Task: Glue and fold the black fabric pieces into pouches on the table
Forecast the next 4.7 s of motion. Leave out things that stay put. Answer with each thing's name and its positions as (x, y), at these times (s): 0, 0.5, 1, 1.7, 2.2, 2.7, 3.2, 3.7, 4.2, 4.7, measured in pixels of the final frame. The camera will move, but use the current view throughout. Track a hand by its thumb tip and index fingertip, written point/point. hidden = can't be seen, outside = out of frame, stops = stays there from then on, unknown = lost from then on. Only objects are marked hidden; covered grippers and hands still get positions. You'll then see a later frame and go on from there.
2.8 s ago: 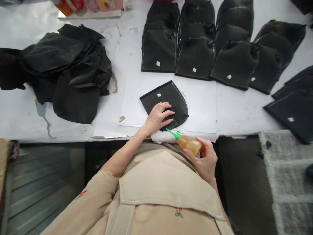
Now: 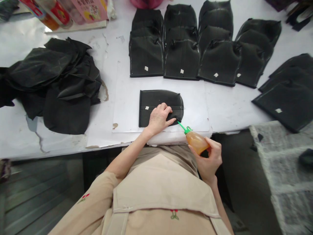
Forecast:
amber glue bottle with green nozzle: (197, 142) (196, 142) (196, 142) (187, 144) (180, 142) (170, 140) (162, 137) (179, 136) outside (296, 161)
black fabric piece with white sticker: (161, 108) (161, 108) (161, 109) (161, 108) (161, 108) (161, 108) (161, 108) (161, 109) (162, 113) (174, 114)
left hand: (174, 119)/(171, 114) (174, 119)/(171, 114) (174, 118)/(171, 114) (174, 118)/(171, 113) (148, 112)/(148, 110) (142, 113)/(140, 111) (142, 113)/(140, 112) (141, 112)/(140, 113) (144, 110)/(140, 113) (163, 113)/(162, 98)
right hand: (190, 146)/(205, 139) (188, 146)/(204, 139) (188, 146)/(204, 139) (180, 147)/(194, 139) (173, 147)/(187, 138) (165, 146)/(176, 134) (158, 143)/(166, 131) (184, 134)/(176, 126) outside outside/(301, 157)

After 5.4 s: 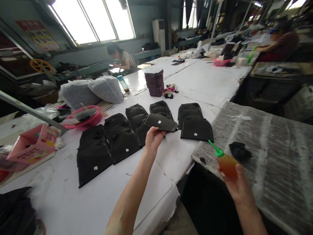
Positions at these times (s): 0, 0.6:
black fabric piece with white sticker: (161, 123) (169, 124)
left hand: (159, 128)/(157, 122) (169, 129)/(166, 126)

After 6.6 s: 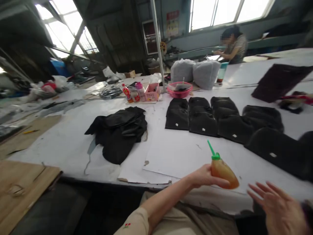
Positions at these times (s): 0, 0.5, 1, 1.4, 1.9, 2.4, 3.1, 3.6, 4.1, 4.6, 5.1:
amber glue bottle with green nozzle: (224, 174) (210, 172) (217, 175) (217, 176) (217, 175) (221, 176) (232, 188) (227, 173) (219, 156) (216, 154) (214, 151)
black fabric piece with white sticker: (119, 148) (119, 148) (118, 146) (121, 146) (123, 142) (162, 173) (183, 166) (182, 165) (183, 160) stops
left hand: (234, 188)/(232, 178) (194, 178)/(195, 165) (127, 141)/(129, 140) (130, 134)/(134, 131) (126, 128)/(129, 129) (162, 141)/(155, 143) (186, 147)/(185, 146) (191, 167)/(188, 150) (192, 165)/(191, 148) stops
right hand: (255, 188)/(254, 178) (215, 167)/(208, 165) (219, 170)/(216, 169) (220, 170)/(216, 170) (221, 171)/(216, 168) (232, 174)/(220, 172) (229, 187)/(234, 179) (224, 172)/(233, 167) (213, 158)/(226, 150) (210, 157)/(220, 147) (210, 156)/(215, 144)

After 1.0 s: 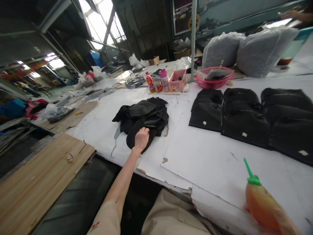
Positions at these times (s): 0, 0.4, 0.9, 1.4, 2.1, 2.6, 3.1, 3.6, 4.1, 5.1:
amber glue bottle with green nozzle: (262, 204) (263, 206) (262, 205) (271, 209) (292, 234) (284, 209) (272, 181) (267, 176) (264, 172) (267, 175)
black fabric piece with white sticker: (139, 138) (142, 138) (143, 136) (187, 189) (210, 176) (208, 175) (209, 169) stops
left hand: (148, 133)/(149, 133) (150, 127)/(155, 124) (147, 121)/(149, 123) (189, 146)/(179, 146) (215, 153)/(213, 151) (219, 179)/(217, 157) (221, 177)/(221, 156) stops
right hand: (269, 200)/(261, 193) (271, 201)/(261, 196) (275, 204)/(260, 193) (298, 218)/(269, 202) (288, 233)/(296, 222) (280, 207)/(296, 203) (261, 181)/(287, 175) (256, 178)/(277, 168) (255, 176)/(269, 163) (258, 177)/(272, 165)

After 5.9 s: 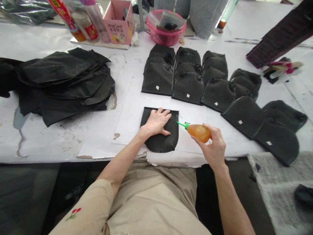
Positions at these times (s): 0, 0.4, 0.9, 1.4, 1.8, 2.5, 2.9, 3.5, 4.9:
amber glue bottle with green nozzle: (199, 133) (199, 138) (200, 145) (201, 154) (200, 156) (200, 163) (200, 167) (199, 163) (205, 162)
left hand: (169, 134)/(170, 117) (169, 134)/(171, 117) (169, 134)/(171, 117) (169, 133)/(171, 116) (170, 141)/(173, 132) (169, 146)/(171, 140) (169, 146)/(171, 140) (168, 146)/(171, 139) (175, 136)/(175, 130)
right hand: (193, 136)/(203, 124) (194, 142)/(204, 130) (194, 149)/(206, 138) (196, 158)/(208, 147) (195, 160)/(208, 149) (195, 167)/(208, 156) (194, 172)/(208, 161) (195, 167)/(205, 156) (199, 165)/(214, 158)

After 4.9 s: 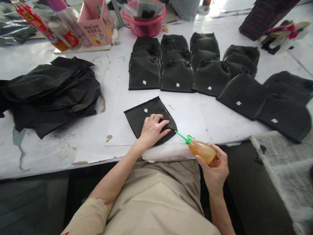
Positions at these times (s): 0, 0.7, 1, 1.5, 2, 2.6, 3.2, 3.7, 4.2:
amber glue bottle with green nozzle: (202, 151) (197, 154) (196, 155) (197, 153) (196, 155) (191, 158) (190, 158) (186, 159) (182, 160)
left hand: (168, 129)/(168, 123) (168, 129)/(168, 122) (168, 129)/(168, 122) (168, 129)/(168, 122) (168, 129)/(168, 122) (167, 129)/(167, 121) (159, 140)/(159, 126) (161, 135)/(161, 123) (157, 134)/(160, 124)
right hand: (195, 155)/(211, 146) (190, 158)/(207, 150) (190, 159)/(206, 150) (188, 157)/(205, 149) (188, 160)/(204, 150) (185, 163)/(199, 151) (184, 165)/(197, 151) (181, 165)/(194, 151) (177, 166)/(189, 153)

